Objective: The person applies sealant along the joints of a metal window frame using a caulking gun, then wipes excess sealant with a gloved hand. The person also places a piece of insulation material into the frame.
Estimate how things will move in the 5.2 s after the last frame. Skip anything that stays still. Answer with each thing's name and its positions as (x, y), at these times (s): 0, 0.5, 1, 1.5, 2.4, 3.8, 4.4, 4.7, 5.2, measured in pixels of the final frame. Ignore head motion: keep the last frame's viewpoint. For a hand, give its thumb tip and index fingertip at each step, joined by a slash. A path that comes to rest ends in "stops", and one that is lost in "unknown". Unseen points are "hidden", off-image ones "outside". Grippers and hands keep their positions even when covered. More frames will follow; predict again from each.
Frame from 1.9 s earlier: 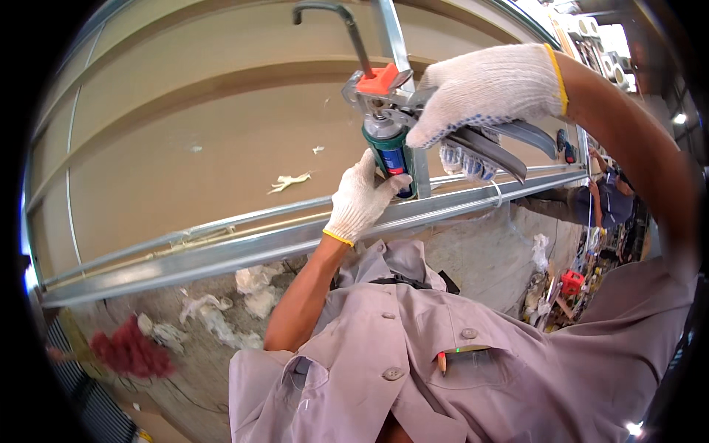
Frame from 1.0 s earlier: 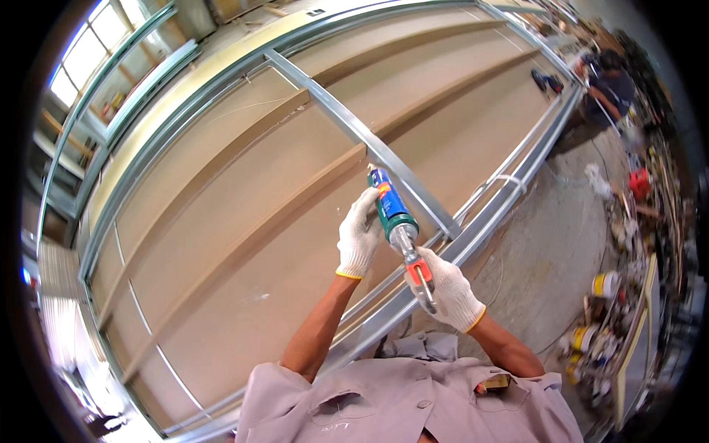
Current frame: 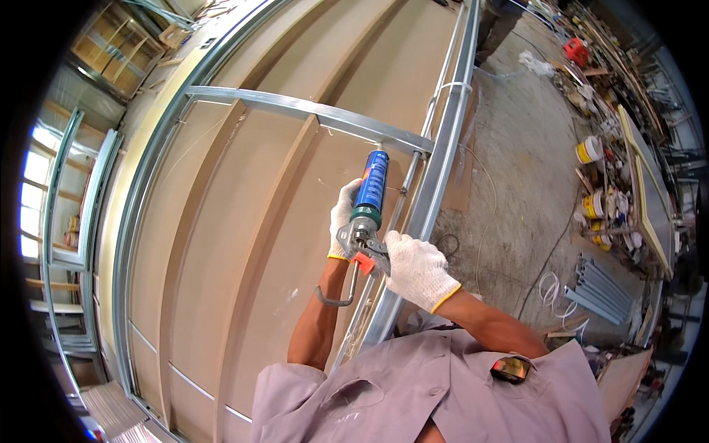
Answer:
caulking gun with green barrel: (367, 210) (365, 207) (248, 184) (236, 157) (238, 149) (519, 56) (458, 41) (438, 53) (432, 62)
left hand: (368, 202)/(362, 182) (378, 199)/(377, 179) (241, 155)/(249, 149) (235, 140)/(239, 136) (245, 145)/(240, 144) (490, 88)/(485, 51) (459, 70)/(440, 42) (443, 82)/(420, 59) (437, 89)/(417, 71)
right hand: (391, 271)/(395, 248) (353, 262)/(375, 243) (275, 232)/(271, 213) (259, 180)/(254, 169) (231, 192)/(238, 184) (555, 70)/(537, 68) (487, 28)/(475, 36) (462, 33)/(452, 43) (453, 46)/(449, 55)

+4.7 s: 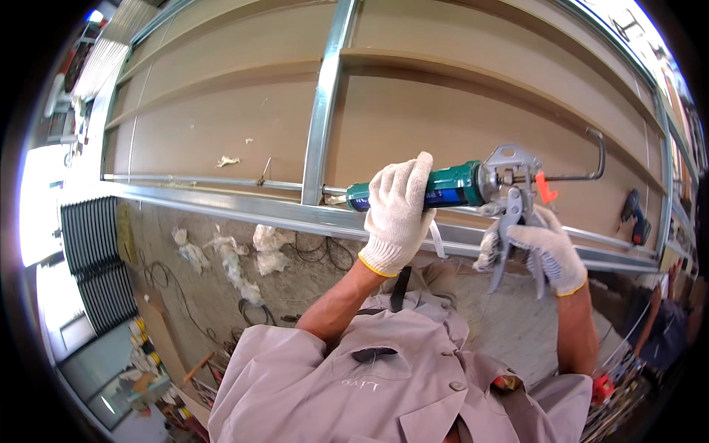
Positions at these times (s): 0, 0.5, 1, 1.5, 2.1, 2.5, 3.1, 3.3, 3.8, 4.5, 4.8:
caulking gun with green barrel: (461, 185) (451, 181) (463, 175) (500, 154) (500, 126) (453, 114) (462, 157) (463, 171) (496, 137) (496, 157) (522, 176)
left hand: (427, 206)/(428, 154) (422, 201)/(420, 157) (435, 192)/(428, 154) (478, 187)/(464, 140) (463, 125)/(474, 98) (427, 105)/(441, 92) (429, 155)/(438, 135) (425, 180)/(432, 152) (459, 147)/(459, 118) (467, 193)/(444, 154) (457, 249)/(426, 245)
right hand: (513, 230)/(494, 211) (490, 214)/(473, 209) (501, 209)/(497, 207) (549, 181)/(542, 185) (529, 187)/(514, 160) (462, 159)/(454, 146) (484, 197)/(482, 198) (489, 208)/(483, 208) (544, 167)/(518, 162) (547, 182)/(538, 190) (566, 209)/(559, 209)

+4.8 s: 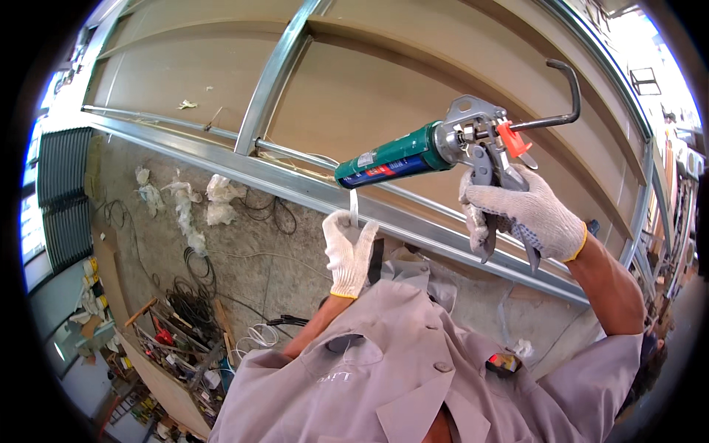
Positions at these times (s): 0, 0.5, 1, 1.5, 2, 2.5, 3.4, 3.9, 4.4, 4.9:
caulking gun with green barrel: (427, 148) (458, 172) (498, 187) (463, 169) (552, 223) (606, 257) (629, 280) (637, 284) (636, 283) (633, 277)
white strap loop: (353, 203) (341, 187) (297, 171) (308, 176) (308, 174) (341, 190) (341, 190) (341, 190) hidden hidden
left hand: (372, 223)/(342, 213) (351, 212)/(341, 206) (293, 202)/(289, 198) (303, 207)/(299, 201) (299, 206)/(290, 198) (454, 272)/(440, 264) (532, 291)/(541, 285) (604, 292)/(614, 273) (621, 294)/(624, 278) (618, 290)/(620, 275)
right hand: (473, 193)/(469, 194) (503, 213)/(475, 188) (537, 234)/(511, 210) (504, 203)/(490, 206) (576, 256)/(573, 254) (618, 278)/(614, 275) (637, 296)/(636, 295) (643, 297)/(642, 294) (648, 296)/(648, 295) (647, 290)/(646, 291)

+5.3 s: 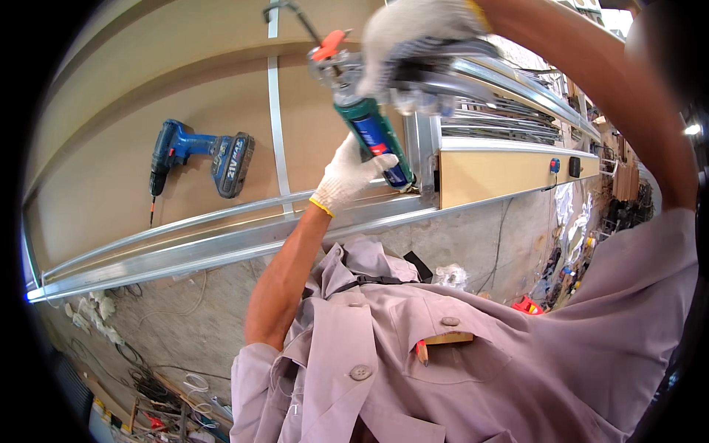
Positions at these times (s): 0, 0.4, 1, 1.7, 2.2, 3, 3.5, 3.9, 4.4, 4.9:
caulking gun with green barrel: (361, 114) (343, 141) (363, 263) (327, 106) (320, 107) (329, 126) (332, 100) (283, 238) (353, 340) (379, 390)
left hand: (392, 158)/(380, 130) (367, 166)/(363, 141) (368, 241)/(415, 216) (341, 94)/(373, 81) (336, 115)/(366, 90) (353, 148)/(378, 141) (348, 117)/(375, 110) (325, 135)/(343, 174) (407, 290)/(396, 284) (406, 375)/(399, 362)
right hand: (379, 104)/(396, 104) (283, 132)/(300, 124) (292, 369)/(333, 344) (286, 165)/(314, 138) (274, 162)/(293, 150) (261, 130)/(290, 147) (266, 135)/(291, 131) (214, 281)/(258, 268) (297, 399)/(327, 376) (361, 413)/(352, 402)

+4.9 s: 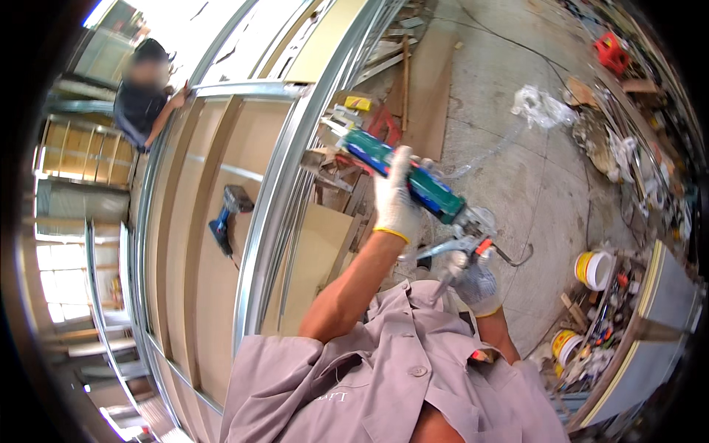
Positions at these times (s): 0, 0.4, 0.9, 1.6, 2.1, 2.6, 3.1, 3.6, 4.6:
caulking gun with green barrel: (435, 197) (446, 228) (379, 218) (353, 201) stops
left hand: (405, 151)/(405, 156) (428, 205)/(424, 209) (370, 208)/(369, 214) (376, 230)/(370, 235) (353, 314)/(354, 316) (382, 362)/(380, 361) (307, 326)/(309, 325) (360, 274)/(361, 279) (404, 39)/(428, 36)
right hand: (496, 252)/(457, 246) (505, 263)/(483, 258) (462, 282)/(461, 284) (445, 267)/(444, 269) (416, 213)/(416, 215) (372, 262)/(376, 253) (416, 224)/(424, 215) (460, 157)/(464, 165) (440, 54)/(433, 52)

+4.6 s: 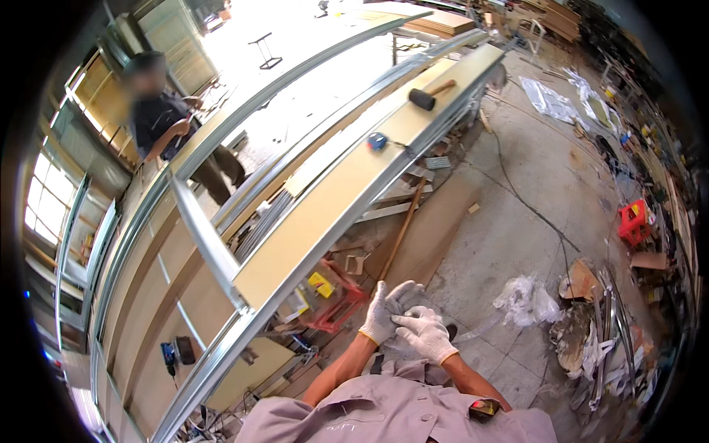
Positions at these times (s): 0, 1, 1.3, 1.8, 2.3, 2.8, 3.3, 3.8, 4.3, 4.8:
left hand: (377, 281)/(410, 282) (436, 255)/(433, 253) (497, 136)/(492, 140) (508, 129)/(502, 135) (522, 85)/(518, 89) (514, 77)/(512, 82) (511, 73)/(509, 78) (544, 100)/(544, 108) (568, 146)/(569, 148) (570, 177)/(569, 178)
right hand: (399, 332)/(396, 320) (560, 260)/(556, 265) (567, 233)/(565, 240) (576, 145)/(577, 147) (572, 118)/(571, 120) (557, 91)/(557, 93) (539, 78)/(540, 81) (516, 74)/(517, 76) (508, 92)/(510, 92) (497, 124)/(498, 122)

